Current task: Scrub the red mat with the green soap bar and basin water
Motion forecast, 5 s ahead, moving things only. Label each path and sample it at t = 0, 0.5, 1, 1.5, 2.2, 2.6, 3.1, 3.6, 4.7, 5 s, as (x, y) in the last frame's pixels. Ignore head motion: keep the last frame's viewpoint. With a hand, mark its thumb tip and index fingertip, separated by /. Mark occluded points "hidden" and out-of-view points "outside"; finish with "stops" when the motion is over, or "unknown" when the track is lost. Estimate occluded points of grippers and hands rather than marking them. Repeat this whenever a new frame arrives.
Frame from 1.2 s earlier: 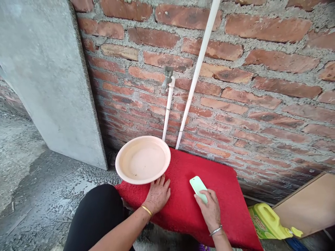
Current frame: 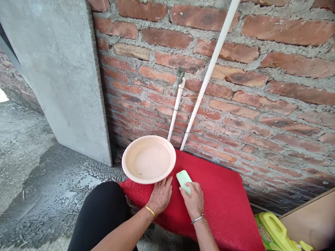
green soap bar: (185, 181) (190, 183) (186, 177) (231, 194) (226, 204) (189, 194) (214, 200) (223, 204) (215, 197) (206, 194)
left hand: (168, 186)/(171, 177) (166, 190)/(173, 182) (165, 189)/(172, 186) (169, 191)/(172, 183) (170, 188)/(173, 182) (162, 186)/(169, 179) (164, 190)/(172, 185) (170, 192)/(174, 186) (170, 190)/(173, 184) (169, 190)/(172, 184)
right hand: (183, 186)/(186, 186) (188, 188)/(191, 188) (182, 181)/(186, 181) (224, 195)/(230, 197) (221, 208)/(225, 207) (186, 201)/(189, 198) (206, 201)/(210, 200) (217, 204)/(219, 204) (211, 202)/(213, 200) (204, 201)/(206, 198)

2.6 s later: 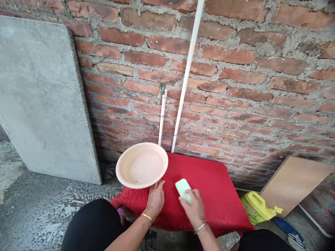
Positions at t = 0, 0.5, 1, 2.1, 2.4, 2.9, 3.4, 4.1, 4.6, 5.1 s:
green soap bar: (184, 190) (206, 190) (213, 191) (207, 188) (199, 187) (213, 187) (206, 181) (212, 183) (189, 176) (181, 180)
left hand: (159, 189)/(164, 181) (161, 192)/(168, 186) (167, 193)/(170, 187) stops
right hand: (183, 197)/(185, 194) (200, 192)/(203, 191) (209, 192)/(211, 193) (204, 193)/(206, 191) (198, 193)/(200, 191) (209, 188)/(212, 188) (202, 185)/(205, 184) (207, 183)/(210, 183) (188, 182)/(190, 179) (183, 184)/(184, 182)

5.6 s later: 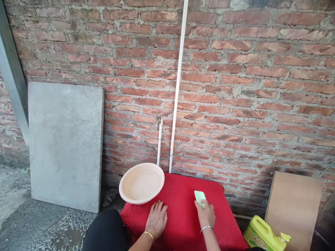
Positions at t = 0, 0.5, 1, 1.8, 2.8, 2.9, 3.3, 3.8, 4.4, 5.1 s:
green soap bar: (200, 199) (207, 202) (197, 200) (211, 205) (181, 201) (187, 200) (175, 188) (195, 192) (204, 194) (208, 194)
left hand: (164, 213)/(167, 207) (165, 213)/(167, 205) (168, 212)/(166, 201) (169, 213)/(167, 200) (168, 211)/(166, 200) (169, 207)/(167, 198) (169, 205)/(168, 195) (170, 205)/(167, 193) stops
right hand: (198, 202)/(201, 203) (202, 203)/(206, 204) (195, 205)/(197, 204) (206, 205)/(210, 207) (180, 207)/(182, 205) (185, 206)/(186, 205) (174, 194)/(175, 192) (193, 194)/(196, 195) (200, 195)/(203, 196) (204, 194)/(207, 196)

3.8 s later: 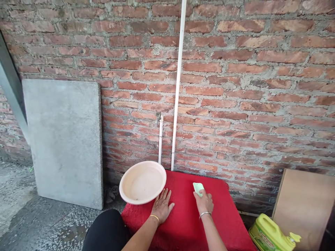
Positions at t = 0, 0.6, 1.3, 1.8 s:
green soap bar: (199, 190) (208, 193) (212, 192) (184, 186)
right hand: (196, 192)/(199, 193) (203, 193)/(207, 194) (208, 192)/(212, 194) (183, 192)/(186, 190)

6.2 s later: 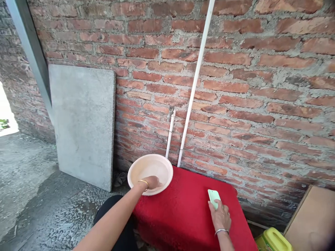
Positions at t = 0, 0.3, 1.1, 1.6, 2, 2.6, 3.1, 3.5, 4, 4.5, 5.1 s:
green soap bar: (215, 199) (214, 199) (215, 199) (214, 199) (215, 200) (182, 186) (197, 187) (204, 191) (179, 184) (219, 193) (207, 195)
pale pink plastic basin: (150, 174) (150, 174) (150, 184) (149, 187) stops
left hand: (163, 185)/(158, 185) (155, 197)/(156, 189) (150, 210)/(156, 201) (161, 189)/(160, 187) unknown
right hand: (211, 202)/(216, 201) (211, 202)/(215, 201) (211, 202)/(216, 202) (211, 203)/(215, 202) (211, 203)/(216, 202) (181, 190)/(183, 189) (195, 191)/(198, 191) (202, 195)/(204, 195) (178, 187)/(180, 186) (215, 193)/(219, 195) (204, 199)/(207, 199)

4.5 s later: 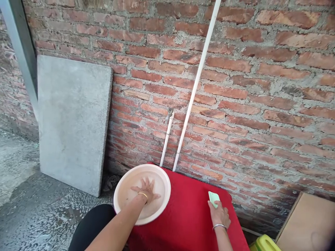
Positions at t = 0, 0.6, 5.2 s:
green soap bar: (214, 199) (203, 201) (171, 216)
right hand: (210, 199)/(214, 201) (200, 205)/(203, 205) (171, 227)/(172, 221)

